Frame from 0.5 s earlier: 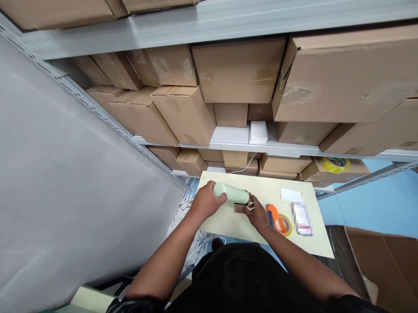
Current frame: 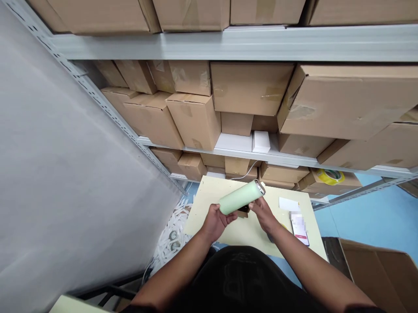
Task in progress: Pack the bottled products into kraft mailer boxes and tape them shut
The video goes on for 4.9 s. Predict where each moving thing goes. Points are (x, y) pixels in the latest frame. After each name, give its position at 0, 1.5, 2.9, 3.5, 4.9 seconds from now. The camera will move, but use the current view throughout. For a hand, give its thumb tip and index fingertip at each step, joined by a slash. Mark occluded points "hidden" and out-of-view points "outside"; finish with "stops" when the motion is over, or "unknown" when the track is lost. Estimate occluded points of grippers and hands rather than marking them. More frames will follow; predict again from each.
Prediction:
mint green bottle: (241, 197) (245, 188) (250, 197) (250, 194) (246, 203)
left hand: (222, 204)/(232, 202) (237, 203)/(239, 193) (239, 205)/(247, 200) (240, 204)/(247, 199) (234, 202)/(255, 207)
right hand: (250, 203)/(248, 194) (248, 183)/(250, 176) (257, 186)/(251, 184) (257, 184)/(254, 178) (278, 180)/(249, 178)

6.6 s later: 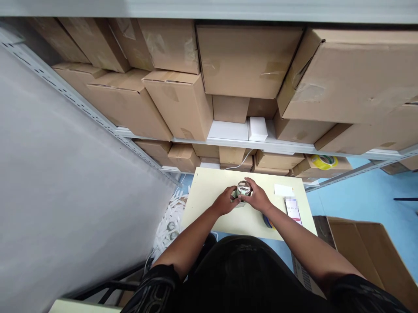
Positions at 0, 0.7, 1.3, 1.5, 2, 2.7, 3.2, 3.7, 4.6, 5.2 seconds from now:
small green and white product box: (239, 200) (240, 201) (243, 201) (243, 201) (242, 199) (242, 198) (241, 198) (233, 192) (207, 172) (207, 172)
left hand: (240, 199)/(238, 188) (240, 209)/(237, 191) (238, 208)/(236, 190) (236, 213)/(240, 194) (238, 203)/(238, 195) (239, 200)/(238, 197) (237, 206)/(236, 200) (233, 204)/(230, 193) (199, 188)/(197, 181) (205, 227)/(202, 222)
right hand: (240, 196)/(245, 179) (240, 201)/(244, 195) (253, 209)/(248, 196) (253, 213)/(245, 198) (248, 204)/(247, 197) (250, 205)/(247, 196) (250, 210)/(247, 198) (241, 204)/(237, 190) (212, 189)/(213, 180) (229, 215)/(224, 209)

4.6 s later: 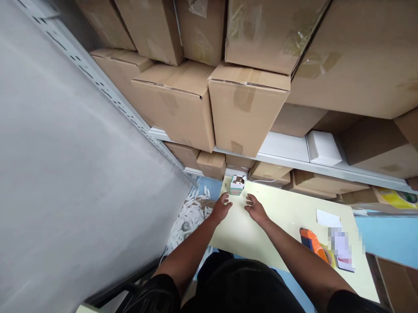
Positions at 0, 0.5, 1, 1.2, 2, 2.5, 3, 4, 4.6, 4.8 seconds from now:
left hand: (232, 204)/(229, 194) (243, 257)/(237, 248) outside outside unknown
right hand: (246, 207)/(246, 195) (269, 245)/(262, 235) outside/(233, 301) outside unknown

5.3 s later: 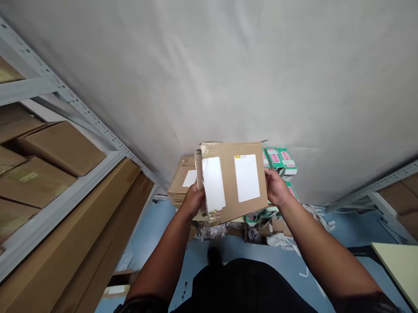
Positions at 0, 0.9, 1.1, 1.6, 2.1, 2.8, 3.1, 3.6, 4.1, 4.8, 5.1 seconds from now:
kraft mailer box with white labels: (232, 180) (395, 231) outside outside outside outside outside outside outside outside outside
left hand: (212, 185)/(214, 181) (393, 226)/(393, 224) outside outside outside outside outside outside outside outside outside
right hand: (262, 170)/(253, 170) (377, 263)/(398, 256) outside outside outside outside outside outside outside outside outside

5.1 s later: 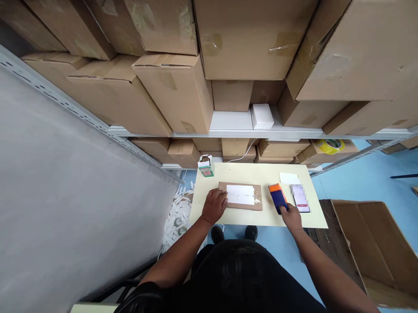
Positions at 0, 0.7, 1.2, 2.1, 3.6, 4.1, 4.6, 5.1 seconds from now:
orange and blue tape dispenser: (278, 198) (240, 193) (239, 194) (242, 193) (299, 200) (282, 202) (280, 214) (278, 201)
left hand: (226, 199)/(229, 193) (218, 189)/(224, 191) (223, 188)/(223, 192) (218, 192)/(221, 195) (231, 210)/(232, 185) (231, 212)/(231, 185) (227, 214)/(227, 187) (231, 217)/(229, 189)
right hand: (281, 205)/(281, 208) (243, 192)/(252, 197) (239, 194)/(251, 198) (241, 190)/(253, 196) (299, 196)/(309, 205) (275, 194)/(286, 201) (279, 201)/(286, 212) (272, 207)/(277, 208)

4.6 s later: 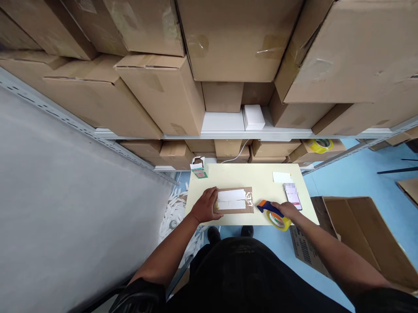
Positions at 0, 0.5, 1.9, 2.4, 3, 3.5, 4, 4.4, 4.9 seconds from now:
kraft mailer box with white labels: (234, 200) (236, 202) (236, 196) (235, 193) (238, 198) (231, 213) outside outside outside
orange and blue tape dispenser: (274, 214) (272, 201) (275, 203) (275, 203) (275, 203) (275, 203) (275, 203) hidden hidden
left hand: (221, 216)/(221, 189) (225, 219)/(222, 191) (216, 196)/(215, 194) (215, 195)/(217, 194) (217, 205)/(215, 201) (217, 239)/(210, 234) outside unknown
right hand: (272, 201)/(279, 212) (266, 207)/(270, 207) (257, 198)/(256, 201) (260, 191)/(254, 193) (259, 196)/(257, 196) (250, 197)/(246, 194) (206, 287)/(203, 269) outside outside

